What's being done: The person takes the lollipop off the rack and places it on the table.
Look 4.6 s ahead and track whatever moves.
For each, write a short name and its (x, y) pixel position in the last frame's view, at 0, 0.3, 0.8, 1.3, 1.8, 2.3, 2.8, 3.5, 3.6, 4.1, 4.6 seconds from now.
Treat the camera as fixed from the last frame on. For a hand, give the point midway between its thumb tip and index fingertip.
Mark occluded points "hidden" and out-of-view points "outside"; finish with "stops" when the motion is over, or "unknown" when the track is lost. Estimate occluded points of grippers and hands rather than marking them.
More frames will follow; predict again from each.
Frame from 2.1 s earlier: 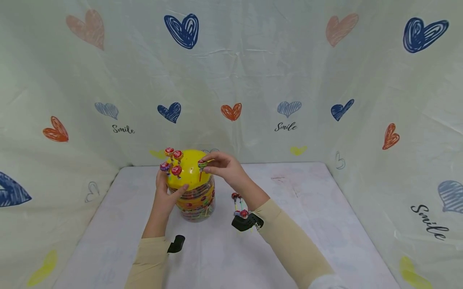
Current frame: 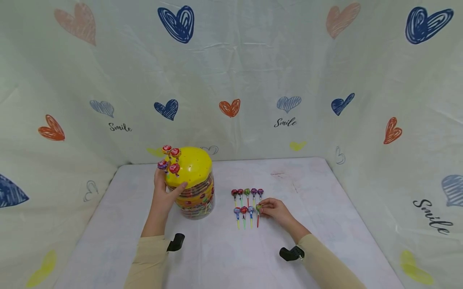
right hand: (258, 209) (257, 211) (254, 213) (253, 212) (250, 201) (221, 173) (193, 161) (176, 162) (175, 162) (176, 159) (177, 151)

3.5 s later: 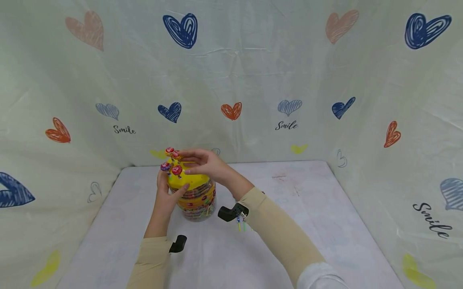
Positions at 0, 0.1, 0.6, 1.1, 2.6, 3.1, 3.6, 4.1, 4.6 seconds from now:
orange lollipop: (176, 154) (176, 154) (178, 153) (181, 149) (246, 182) (261, 199) (265, 206) (265, 210) (264, 211)
right hand: (178, 163) (178, 163) (178, 160) (180, 152) (244, 184) (259, 201) (262, 210) (262, 214) (260, 214)

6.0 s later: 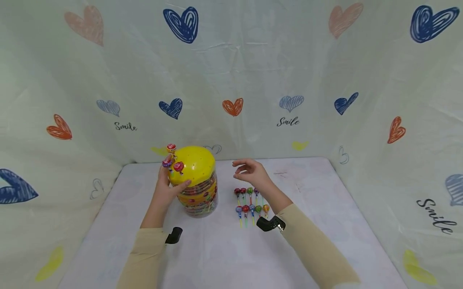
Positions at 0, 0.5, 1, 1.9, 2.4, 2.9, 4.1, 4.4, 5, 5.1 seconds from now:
yellow-orange lollipop: (171, 148) (171, 148) (171, 148) (170, 148) (175, 143) (198, 144) (251, 185) (261, 192) (273, 199) (273, 199)
right hand: (231, 171) (199, 155) (179, 151) (166, 149) (171, 143) (197, 145) (250, 187) (259, 192) (272, 199) (272, 200)

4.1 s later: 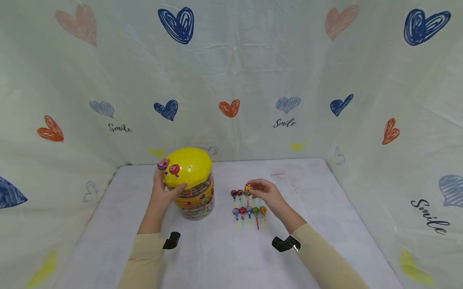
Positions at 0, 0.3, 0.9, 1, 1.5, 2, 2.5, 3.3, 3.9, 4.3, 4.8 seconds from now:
yellow-orange lollipop: (248, 187) (257, 194) (269, 200) stops
right hand: (247, 188) (256, 193) (268, 201) (269, 201) (267, 203) (266, 204) (269, 203) (245, 185) (213, 174) (193, 166) (176, 166)

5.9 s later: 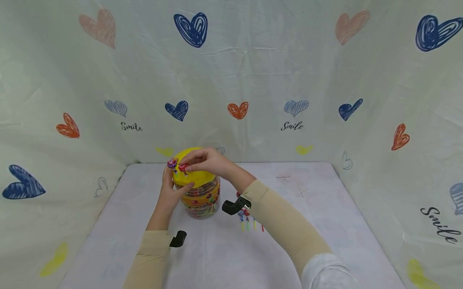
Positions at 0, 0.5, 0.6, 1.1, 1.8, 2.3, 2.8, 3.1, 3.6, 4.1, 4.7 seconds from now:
red lollipop: (183, 167) (183, 164) (185, 160) (212, 162) (242, 181) (260, 189) (275, 196) (279, 200) stops
right hand: (179, 167) (180, 163) (183, 160) (209, 162) (239, 179) (258, 189) (273, 198) (277, 202) stops

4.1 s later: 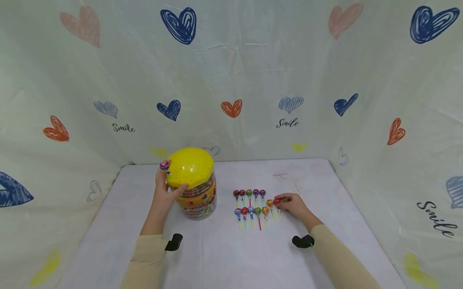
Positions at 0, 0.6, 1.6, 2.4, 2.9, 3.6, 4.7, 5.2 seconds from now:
purple lollipop: (165, 165) (165, 165) (165, 165) (165, 165) (165, 165) (165, 166) (165, 164) (174, 159)
right hand: (275, 204) (275, 203) (246, 184) (203, 170) (180, 163) (165, 166) (163, 166) (172, 161)

